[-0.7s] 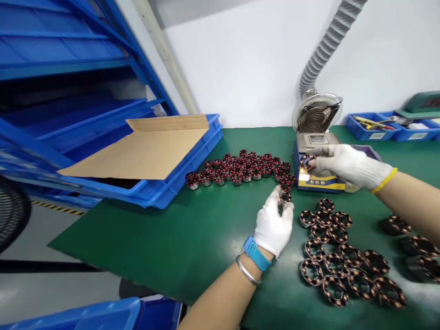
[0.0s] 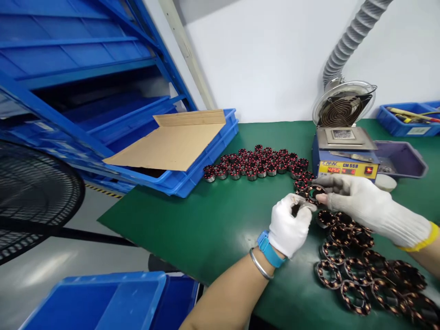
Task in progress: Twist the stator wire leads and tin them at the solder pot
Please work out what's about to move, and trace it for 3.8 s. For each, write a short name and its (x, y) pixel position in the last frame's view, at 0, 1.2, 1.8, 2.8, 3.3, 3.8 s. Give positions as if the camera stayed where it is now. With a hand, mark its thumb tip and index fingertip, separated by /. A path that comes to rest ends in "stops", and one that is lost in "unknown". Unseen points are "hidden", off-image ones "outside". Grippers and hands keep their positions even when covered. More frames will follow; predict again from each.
copper-wound ring stator: (316, 193) (364, 130) (363, 123) (394, 136) hidden hidden
copper-wound ring stator: (326, 220) (326, 220) (326, 220) (326, 220) (324, 222) (308, 213)
left hand: (307, 207)/(309, 208) (307, 207)/(309, 211) (330, 227)/(331, 225) (314, 232)/(329, 220) (317, 231)/(327, 221) (326, 220)/(322, 215)
right hand: (313, 199)/(311, 184) (359, 134)/(369, 129) (353, 127)/(364, 125) (406, 139)/(403, 137) unknown

